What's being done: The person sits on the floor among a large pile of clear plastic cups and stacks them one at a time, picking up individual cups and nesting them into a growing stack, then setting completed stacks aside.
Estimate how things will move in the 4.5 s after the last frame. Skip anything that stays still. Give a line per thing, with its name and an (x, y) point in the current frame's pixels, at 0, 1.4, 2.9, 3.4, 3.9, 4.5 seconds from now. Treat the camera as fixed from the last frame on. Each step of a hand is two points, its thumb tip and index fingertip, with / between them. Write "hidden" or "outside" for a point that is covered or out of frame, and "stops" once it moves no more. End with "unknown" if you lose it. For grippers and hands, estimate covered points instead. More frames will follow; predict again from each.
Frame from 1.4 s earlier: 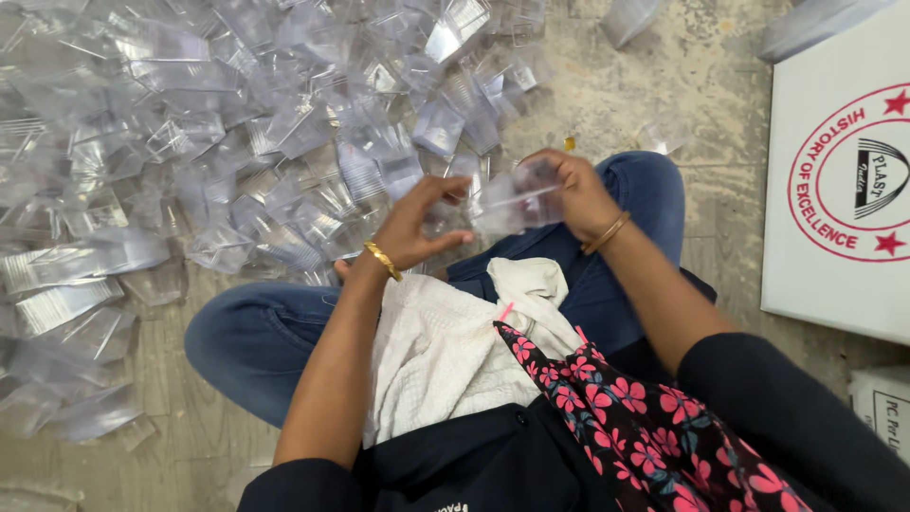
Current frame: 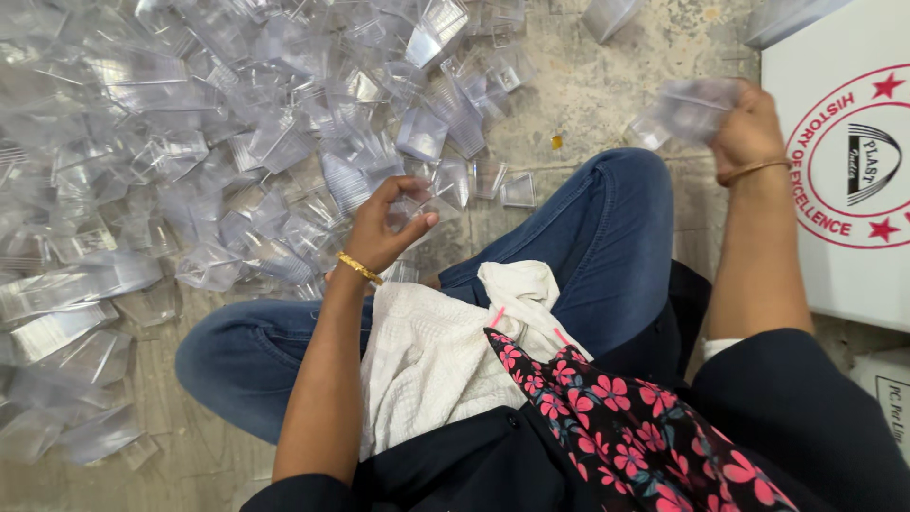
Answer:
stack of clear plastic cups: (412, 213) (424, 223) (415, 238) (429, 259) (415, 243) (406, 236)
clear plastic cup: hidden hidden (706, 109) (641, 37) (643, 43) hidden
left hand: (434, 220)/(422, 185) (413, 189)/(431, 173) (408, 202)/(432, 203) (434, 220)/(444, 193) (399, 201)/(422, 211) (384, 183)/(411, 197)
right hand: (710, 97)/(696, 86) (454, 230)/(427, 160) (682, 127)/(725, 96) (461, 268)/(439, 219) (628, 45)/(627, 42) (656, 126)/(660, 126)

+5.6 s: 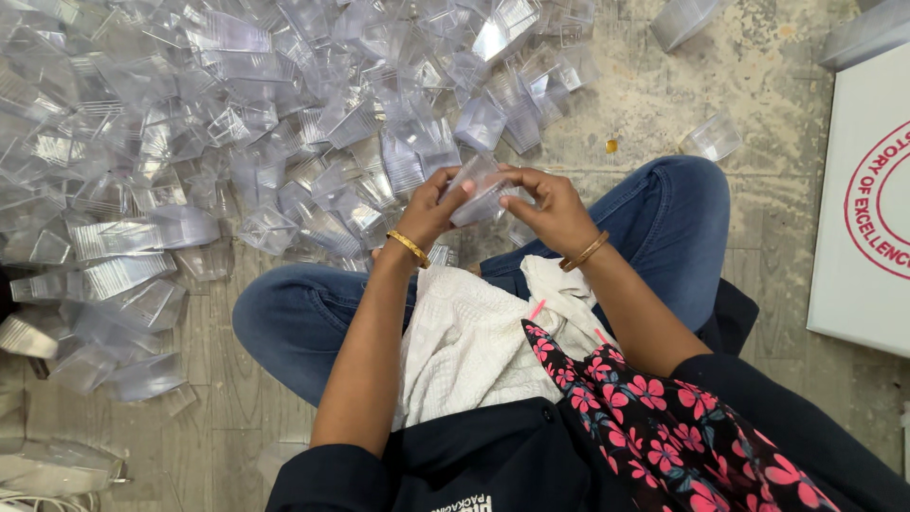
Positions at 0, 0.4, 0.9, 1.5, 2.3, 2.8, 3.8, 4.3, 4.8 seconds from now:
stack of clear plastic cups: (478, 191) (475, 179) (478, 187) (476, 205) (425, 197) (430, 204) (429, 193) (472, 247) (449, 219)
short stack of clear plastic cups: (481, 122) (481, 122) (481, 122) (481, 122) (508, 149) (520, 138) hidden hidden hidden
left hand: (468, 187)/(470, 173) (482, 209)/(462, 148) (497, 213)/(476, 156) (492, 221)/(483, 167) (397, 162)/(417, 157) (408, 166)/(426, 164) (405, 156)/(417, 146) (478, 209)/(481, 191) (437, 173)/(447, 173)
right hand: (502, 203)/(494, 176) (502, 196)/(494, 166) (500, 196)/(493, 176) (499, 198)/(486, 186) (525, 179)/(527, 129) (537, 170)/(544, 116) (530, 186)/(530, 182) (524, 210)/(517, 209) (561, 177)/(555, 176)

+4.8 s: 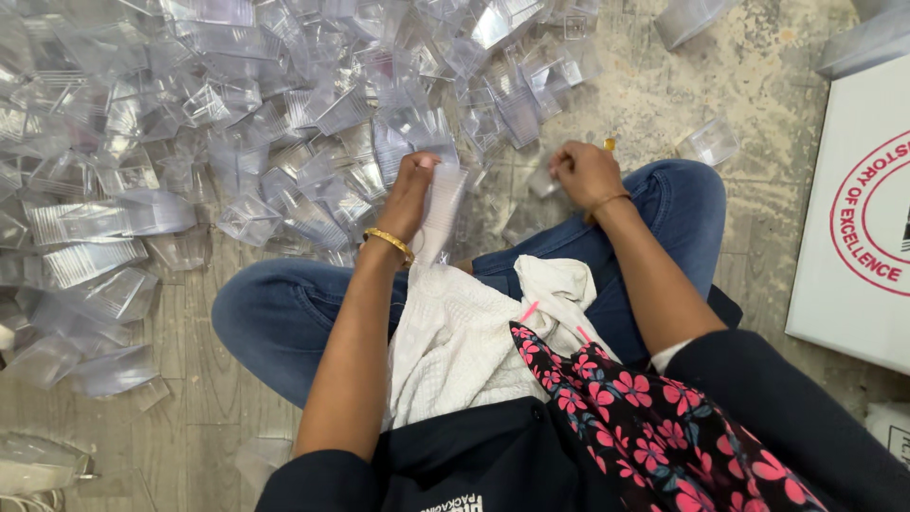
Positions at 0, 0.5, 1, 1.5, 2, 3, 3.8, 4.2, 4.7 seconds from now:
stack of clear plastic cups: (439, 210) (457, 230) (452, 199) (440, 176) (446, 206) outside stops
stack of clear plastic cups: hidden hidden hidden hidden hidden hidden (478, 156) (453, 195) (441, 210)
clear plastic cup: (546, 176) (517, 180) hidden hidden hidden hidden hidden hidden hidden
left hand: (428, 162)/(438, 162) (466, 186)/(465, 172) (430, 157)/(443, 137) (389, 145)/(381, 113) (397, 150)/(447, 145) (417, 174)/(448, 179) (432, 168)/(446, 156) (457, 200)/(454, 176) (447, 205)/(443, 194)
right hand: (553, 171)/(547, 169) (533, 180)/(525, 167) (501, 189)/(493, 153) (451, 247)/(467, 185) (446, 280)/(442, 176) (583, 16)/outside (505, 178)/(495, 159) (504, 204)/(488, 177) outside

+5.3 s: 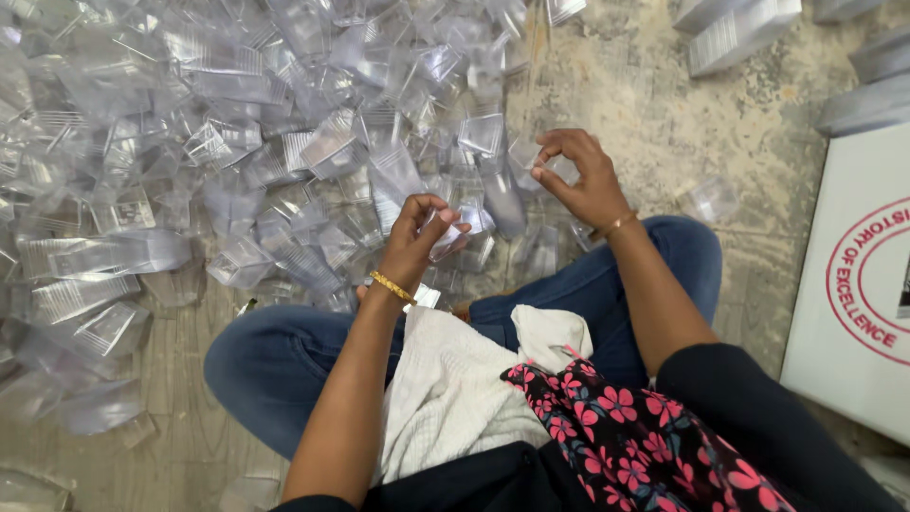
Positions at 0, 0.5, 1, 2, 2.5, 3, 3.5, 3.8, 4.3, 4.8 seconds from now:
stack of clear plastic cups: (448, 230) (471, 244) (459, 240) (457, 235) (450, 227) (454, 228) (451, 234) (476, 262) (460, 219) (464, 244)
clear plastic cup: hidden hidden (586, 165) (586, 165) (539, 154) hidden hidden hidden hidden hidden
clear plastic cup: hidden hidden hidden hidden hidden hidden (567, 199) (508, 232) hidden hidden
clear plastic cup: hidden hidden hidden hidden hidden (533, 146) (533, 146) (533, 146) (534, 155) (488, 218)
left hand: (445, 212)/(445, 205) (479, 239)/(486, 204) (469, 215)/(477, 194) (445, 198)/(468, 204) (426, 189)/(459, 190) (426, 187)/(464, 201) (450, 200)/(454, 210) (484, 241)/(495, 216) (454, 212)/(462, 183) (470, 227)/(480, 196)
right hand: (536, 177)/(542, 162) (492, 264)/(472, 251) (495, 227)/(482, 195) (494, 212)/(480, 200) (557, 176)/(546, 167) (578, 191)/(573, 173) (591, 181)/(585, 175) (522, 221)/(514, 214) (546, 146)/(541, 130) (506, 230)/(499, 220)

